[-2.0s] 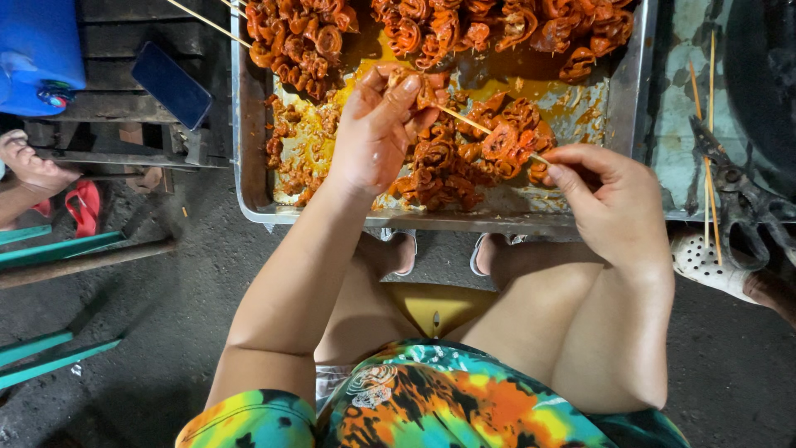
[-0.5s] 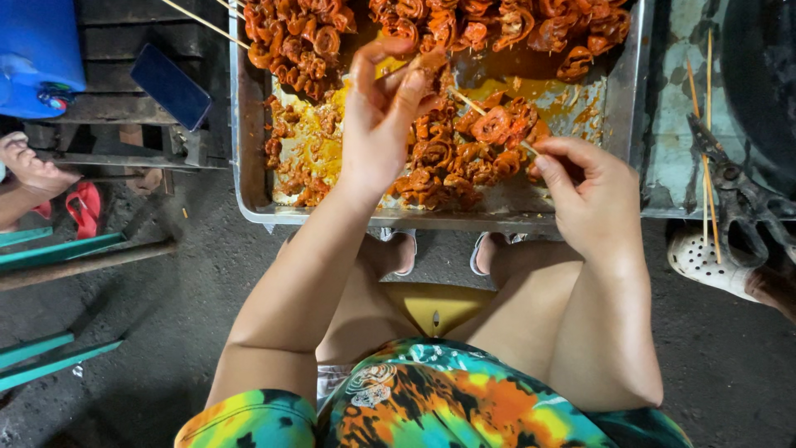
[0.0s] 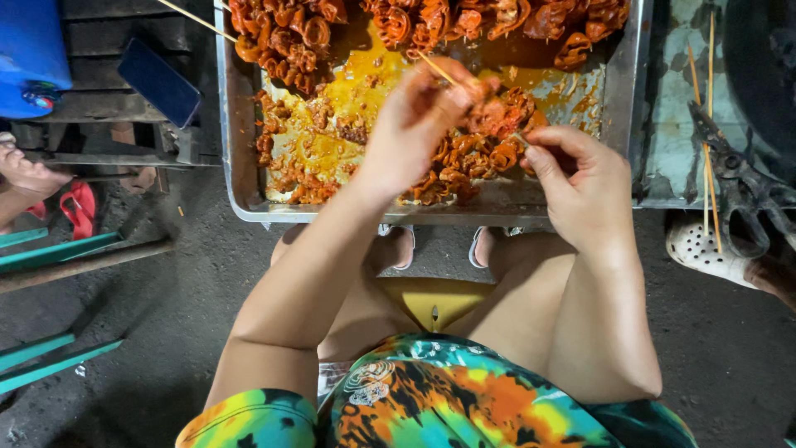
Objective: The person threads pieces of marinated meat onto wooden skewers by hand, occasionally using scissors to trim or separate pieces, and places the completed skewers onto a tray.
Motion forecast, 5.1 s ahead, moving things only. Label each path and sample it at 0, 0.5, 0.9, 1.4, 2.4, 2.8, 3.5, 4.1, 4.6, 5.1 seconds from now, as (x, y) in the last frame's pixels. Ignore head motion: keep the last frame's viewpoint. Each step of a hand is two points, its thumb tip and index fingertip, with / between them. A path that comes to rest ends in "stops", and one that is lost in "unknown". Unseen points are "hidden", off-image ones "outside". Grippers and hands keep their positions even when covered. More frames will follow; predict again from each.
wooden skewer loaded with meat: (485, 107) (538, 84) (519, 91) (493, 110) (489, 99) (523, 72) (598, 52) (605, 50) (602, 53) (598, 52)
curled marinated meat piece: (479, 95) (534, 69) (512, 78) (482, 102) hidden hidden hidden hidden hidden hidden
curled marinated meat piece: hidden hidden (433, 67) (415, 57) (464, 72) (510, 50) hidden hidden hidden hidden
left hand: (464, 92)/(468, 77) (495, 168)/(507, 150) (433, 66)/(441, 54) (399, 63)/(402, 44) (483, 92)/(475, 62) (555, 97)/(537, 48) (527, 137)/(548, 120) (517, 151)/(486, 144) (542, 87)/(534, 86) (487, 122)/(483, 99)
right hand: (532, 151)/(533, 139) (584, 138)/(585, 126) (574, 141)/(574, 126) (551, 150)/(551, 136) (538, 148)/(535, 136) (570, 140)/(570, 126) (624, 122)/(625, 112) stops

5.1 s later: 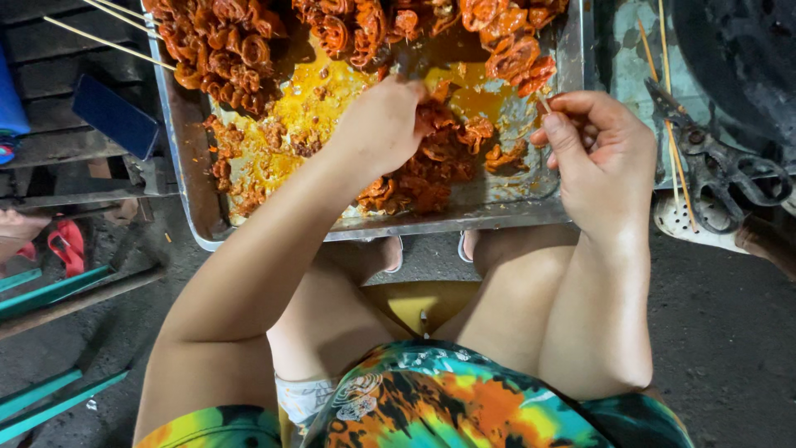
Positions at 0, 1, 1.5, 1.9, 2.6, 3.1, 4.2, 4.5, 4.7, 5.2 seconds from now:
wooden skewer loaded with meat: (512, 47) (499, 50) (498, 52) (491, 53) (419, 107) (410, 98) (433, 29) (322, 5) (220, 8) (115, 41)
curled marinated meat piece: hidden hidden hidden (384, 127) (349, 76) (370, 77) hidden hidden hidden hidden
left hand: (427, 126)/(420, 104) (379, 156)/(373, 146) (381, 134)/(396, 121) (390, 134)/(389, 125) (327, 74)/(327, 60) (357, 86)/(361, 61) (385, 170)/(383, 141) (411, 173)/(408, 156) (418, 175)/(418, 156) (422, 166)/(424, 147)
right hand: (548, 118)/(550, 105) (538, 117)/(537, 108) (537, 118)/(537, 109) (533, 122)/(533, 109) (491, 147)/(484, 131) (480, 145)/(476, 129) (493, 107)/(482, 104) outside outside outside

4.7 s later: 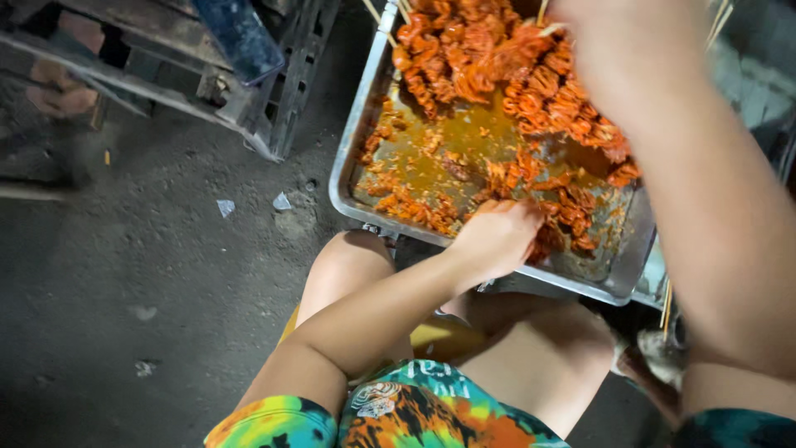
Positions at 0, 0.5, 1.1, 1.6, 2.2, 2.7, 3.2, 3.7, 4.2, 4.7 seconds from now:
wooden skewer loaded with meat: (507, 56) (439, 32) hidden hidden hidden hidden hidden hidden hidden hidden
dark metal scissors: (710, 305) (710, 305) (710, 305) (694, 300) (690, 309) (679, 368) (699, 348) (589, 308) (549, 288) (649, 330)
marinated meat strip: hidden hidden hidden hidden hidden hidden hidden (576, 221) (552, 233) hidden
left hand: (530, 240)/(535, 226) (528, 233)/(532, 220) (511, 212)/(532, 202) (507, 210)/(525, 197) (511, 206)/(528, 197) (547, 213)/(560, 203) (581, 201)/(590, 197) (570, 222)/(566, 209) (547, 228)/(541, 222) (546, 198)/(555, 181)
right hand: (564, 23)/(563, 20) outside (689, 356)/(705, 346) (700, 322)/(712, 308) (697, 331)/(713, 311) (695, 379)/(675, 355) (692, 402)/(629, 329) (604, 363)/(550, 299) (528, 316)/(526, 293) (608, 365)/(603, 314)

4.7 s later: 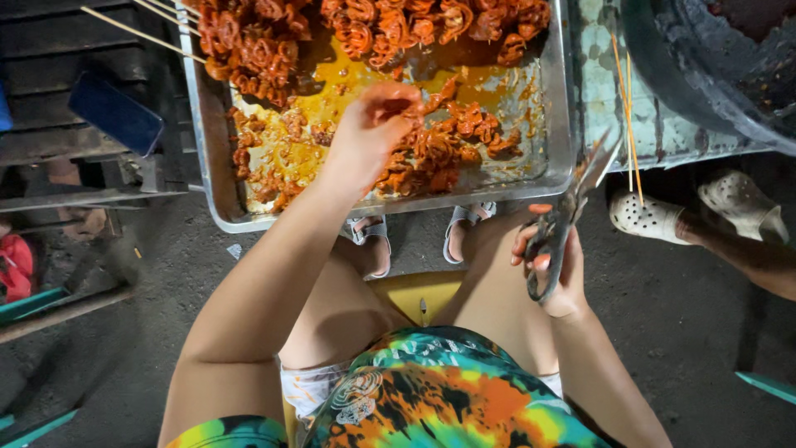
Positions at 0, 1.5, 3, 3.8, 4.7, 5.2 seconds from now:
dark metal scissors: (567, 209) (478, 203) (494, 204) (496, 198) (547, 198) (547, 203)
marinated meat strip: hidden (456, 147) (473, 140) hidden hidden hidden
left hand: (411, 120)/(413, 97) (451, 147)/(450, 136) (470, 147)/(467, 133) (443, 127)/(437, 118) (467, 123)/(475, 83) (419, 138)/(417, 126)
right hand: (537, 265)/(537, 209) (470, 240)/(464, 213) (494, 249)/(471, 213) (480, 237)/(482, 215) (527, 248)/(520, 207) (524, 253)/(519, 209)

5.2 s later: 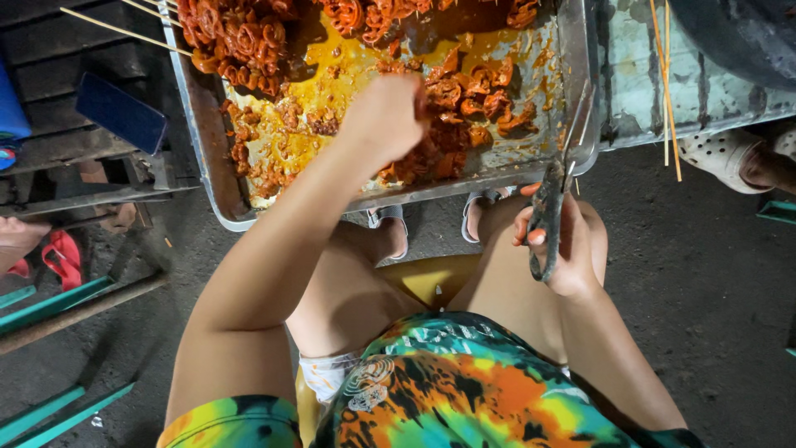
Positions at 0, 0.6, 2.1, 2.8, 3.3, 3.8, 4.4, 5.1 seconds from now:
dark metal scissors: (557, 184) (554, 184) (450, 212) (533, 192) (532, 190) (526, 184) (502, 201) (463, 197)
marinated meat strip: hidden hidden hidden hidden hidden hidden (424, 121) (430, 143)
left hand: (418, 119)/(416, 106) (383, 134)/(385, 120) (418, 151)/(413, 144) (363, 124)/(377, 98) (403, 99)/(399, 89) (454, 167)/(440, 148) (413, 126)/(419, 106) (424, 142)/(425, 131)
right hand: (532, 240)/(529, 191) (527, 241)/(527, 193) (447, 266)/(444, 220) (499, 230)/(515, 197) (498, 239)/(510, 194) (495, 236)/(505, 192) (500, 254)/(484, 210) (456, 238)/(462, 211)

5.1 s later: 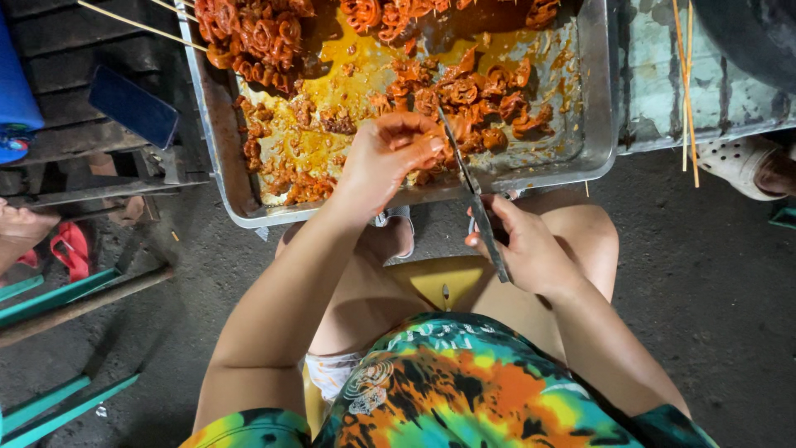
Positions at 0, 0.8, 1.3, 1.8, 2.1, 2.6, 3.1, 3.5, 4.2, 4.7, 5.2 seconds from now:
dark metal scissors: (474, 199) (668, 148) (643, 71) (643, 71) (643, 71) (643, 71) (643, 71) (643, 71) (643, 71) (643, 71) hidden
orange-stained bare skewer: (685, 90) (685, 90) (685, 90) (698, 77) (687, 88) (713, 64) (702, 74) (707, 74) (717, 127) stops
pale bare skewer: (687, 87) (687, 87) (687, 87) (697, 66) (686, 76) (686, 39) (689, 78) stops
metal tray of marinated meat: (404, 60) (404, 60) (404, 60) (404, 60) (404, 60) (404, 60) (404, 60) (404, 60) (414, 47) (415, 46) (383, 52)
left hand: (437, 143)/(438, 132) (391, 166)/(393, 151) (424, 156)/(424, 135) (426, 157)/(427, 132) (426, 159)/(428, 133) (426, 158)/(428, 134) (427, 157)/(428, 131) (427, 158)/(428, 133) (400, 148)/(407, 124) (418, 151)/(419, 126) (421, 156)/(424, 135)
right hand: (466, 241)/(472, 213) (635, 197)/(677, 166) (656, 98)/(670, 77) (686, 100)/(695, 99) (681, 107)/(687, 102) (680, 94)/(692, 95) (700, 130)/(692, 108) (693, 114)/(715, 87) (569, 168)/(588, 144) (591, 169)/(609, 148) (637, 148)/(653, 131)

